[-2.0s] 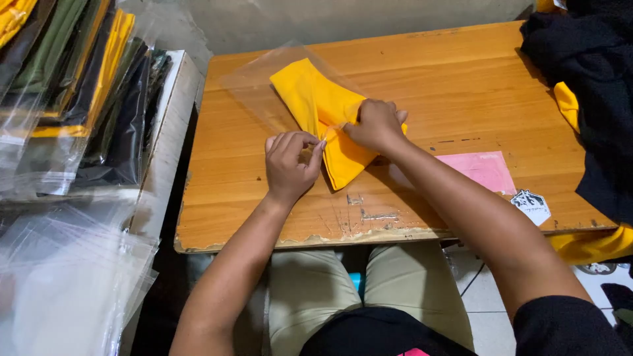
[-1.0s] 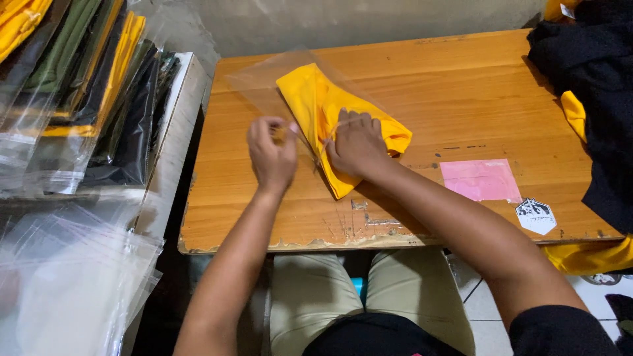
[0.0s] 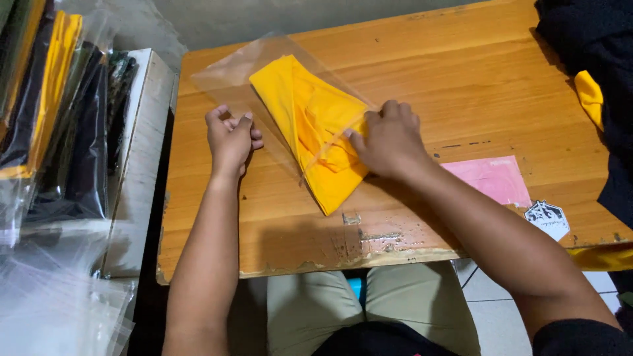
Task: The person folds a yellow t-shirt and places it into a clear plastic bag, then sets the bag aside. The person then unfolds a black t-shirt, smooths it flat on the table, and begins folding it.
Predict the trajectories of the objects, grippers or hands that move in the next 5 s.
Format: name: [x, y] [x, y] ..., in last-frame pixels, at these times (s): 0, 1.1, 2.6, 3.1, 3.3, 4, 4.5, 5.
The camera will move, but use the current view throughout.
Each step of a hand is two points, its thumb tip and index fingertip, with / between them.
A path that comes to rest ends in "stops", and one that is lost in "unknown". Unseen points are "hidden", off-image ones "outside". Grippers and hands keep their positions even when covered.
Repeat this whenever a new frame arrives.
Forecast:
clear plastic bag: [282, 101] [280, 100] [288, 104] [291, 109] [287, 111] [272, 110] [283, 105] [278, 97]
left hand: [247, 115]/[226, 111] [241, 114]/[234, 111] [233, 115]/[216, 110] [331, 143]/[326, 134] [324, 137]/[323, 135] [317, 138]/[316, 137] [235, 106]/[228, 112] [231, 109]/[226, 104]
right hand: [351, 136]/[369, 119] [287, 127]/[291, 110] [384, 139]/[387, 127] [378, 152]/[395, 130] [362, 142]/[368, 137] [321, 174]/[319, 161] [313, 130]/[290, 108] [276, 121]/[257, 85]

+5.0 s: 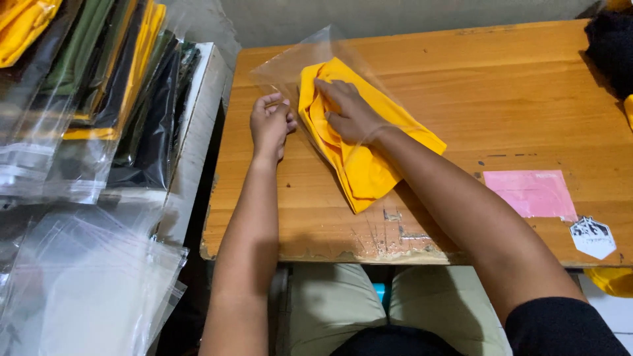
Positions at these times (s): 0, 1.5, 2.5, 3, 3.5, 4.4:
yellow t-shirt: [361, 133] [370, 123] [360, 125] [365, 128] [361, 132] [360, 127]
clear plastic bag: [328, 95] [342, 92] [342, 101] [344, 100] [345, 103] [341, 99]
left hand: [285, 101]/[279, 97] [304, 115]/[310, 117] [300, 116]/[306, 126] [300, 115]/[303, 121] [298, 113]/[304, 122] [289, 109]/[283, 103]
right hand: [326, 116]/[313, 81] [363, 90]/[368, 87] [355, 185]/[338, 141] [386, 174]/[380, 167] [359, 163]/[346, 134] [317, 111]/[326, 113]

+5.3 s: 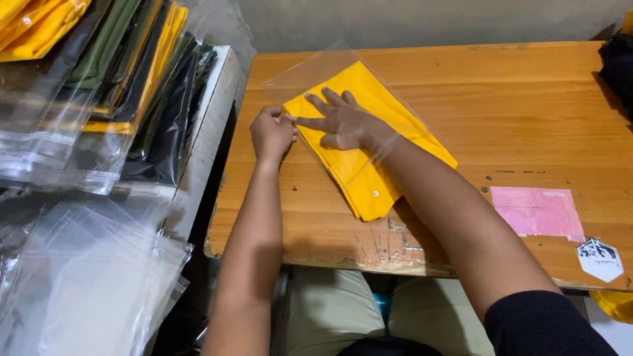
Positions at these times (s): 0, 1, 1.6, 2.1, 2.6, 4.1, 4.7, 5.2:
yellow t-shirt: [364, 138] [367, 148] [372, 153] [369, 151] [362, 135] [355, 125] [362, 128] [368, 129]
clear plastic bag: [348, 111] [351, 123] [364, 126] [364, 130] [361, 122] [354, 116] [362, 122] [366, 123]
left hand: [284, 117]/[278, 111] [310, 111]/[289, 98] [341, 137]/[319, 115] [342, 195]/[349, 169] [340, 191]/[347, 168] [323, 182]/[328, 165] [394, 227]/[392, 197] [408, 207]/[402, 171]
right hand: [320, 142]/[296, 122] [353, 166]/[366, 129] [356, 233]/[349, 164] [363, 218]/[348, 172] [351, 185]/[348, 152] [414, 165]/[413, 154] [409, 177]/[420, 162] [410, 156]/[417, 148]

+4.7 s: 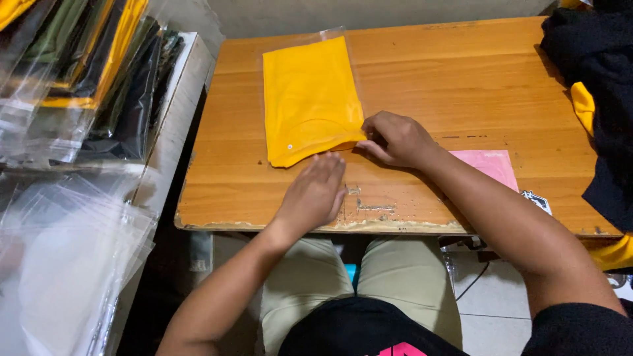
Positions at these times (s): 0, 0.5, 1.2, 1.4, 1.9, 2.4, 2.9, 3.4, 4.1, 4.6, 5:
yellow t-shirt: [312, 99] [316, 98] [319, 96] [319, 96] [318, 94] [321, 90] [320, 88] [321, 84] [324, 90] [323, 106] [323, 107]
clear plastic bag: [312, 93] [316, 93] [319, 91] [319, 90] [319, 89] [321, 86] [320, 86] [321, 85] [325, 90] [325, 107] [326, 109]
left hand: [346, 190]/[344, 162] [356, 169]/[350, 136] [354, 122]/[344, 96] [351, 147]/[344, 101] [347, 137]/[339, 100] [342, 134]/[331, 95] [338, 131]/[330, 94] [321, 117]/[329, 88] [310, 143]/[312, 137] [294, 178]/[286, 178] [298, 177]/[294, 173]
right hand: [358, 143]/[367, 128] [358, 123]/[364, 115] [365, 120]/[369, 124] [366, 132]/[377, 127] [369, 137]/[376, 131] [373, 130]/[378, 108] [371, 139]/[373, 113] [366, 140]/[369, 116] [391, 121]/[387, 106] [391, 148]/[397, 140] [356, 193]/[370, 189]

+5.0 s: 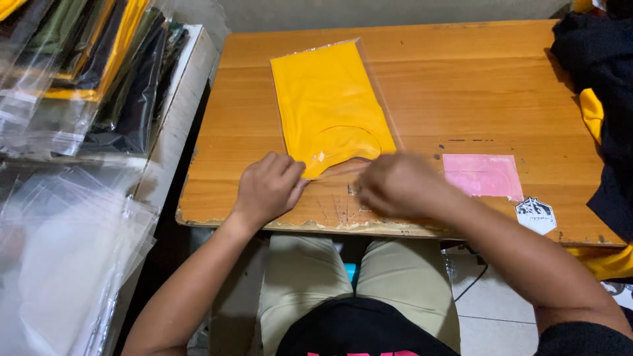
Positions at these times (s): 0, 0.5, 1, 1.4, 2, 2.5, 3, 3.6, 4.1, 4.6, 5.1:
yellow t-shirt: [328, 107] [329, 110] [332, 93] [337, 85] [336, 88] [337, 96] [336, 94] [335, 91] [336, 92] [340, 110] [341, 138]
clear plastic bag: [331, 109] [330, 112] [334, 95] [338, 88] [337, 91] [340, 99] [338, 97] [337, 94] [339, 95] [341, 112] [343, 142]
left hand: [301, 177]/[297, 173] [286, 128]/[276, 145] [286, 107]/[293, 118] [290, 105]/[293, 120] [289, 104]/[294, 119] [291, 112]/[292, 132] [292, 115]/[298, 130] [289, 112]/[295, 126] [310, 98]/[305, 82] [337, 94]/[330, 66] [336, 99]/[331, 71]
right hand: [358, 196]/[373, 192] [313, 145]/[307, 118] [298, 101]/[301, 78] [306, 85]/[318, 64] [300, 108]/[295, 88] [328, 170]/[320, 144] [330, 151]/[311, 130] [327, 157]/[318, 138] [319, 177]/[337, 193] [338, 114]/[345, 78] [334, 110]/[338, 72]

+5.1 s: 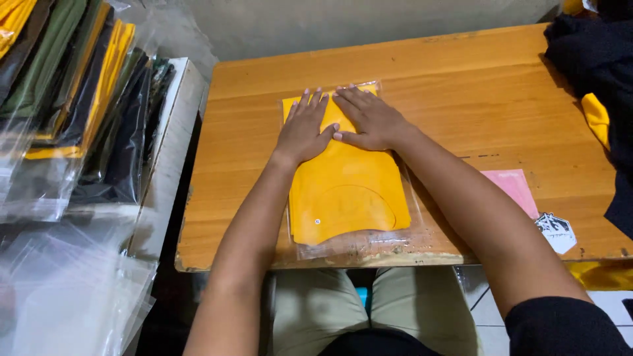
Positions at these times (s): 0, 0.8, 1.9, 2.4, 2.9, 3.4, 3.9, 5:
left hand: [335, 127]/[327, 98] [352, 154]/[341, 122] [342, 242]/[318, 177] [329, 152]/[329, 128] [359, 125]/[354, 94] [329, 101]/[327, 86] [318, 125]/[294, 102] [334, 236]/[301, 164]
right hand: [334, 139]/[334, 100] [324, 142]/[327, 119] [369, 252]/[365, 168] [361, 202]/[367, 143] [334, 218]/[327, 170] [340, 144]/[341, 108] [349, 116]/[362, 87] [378, 238]/[373, 157]

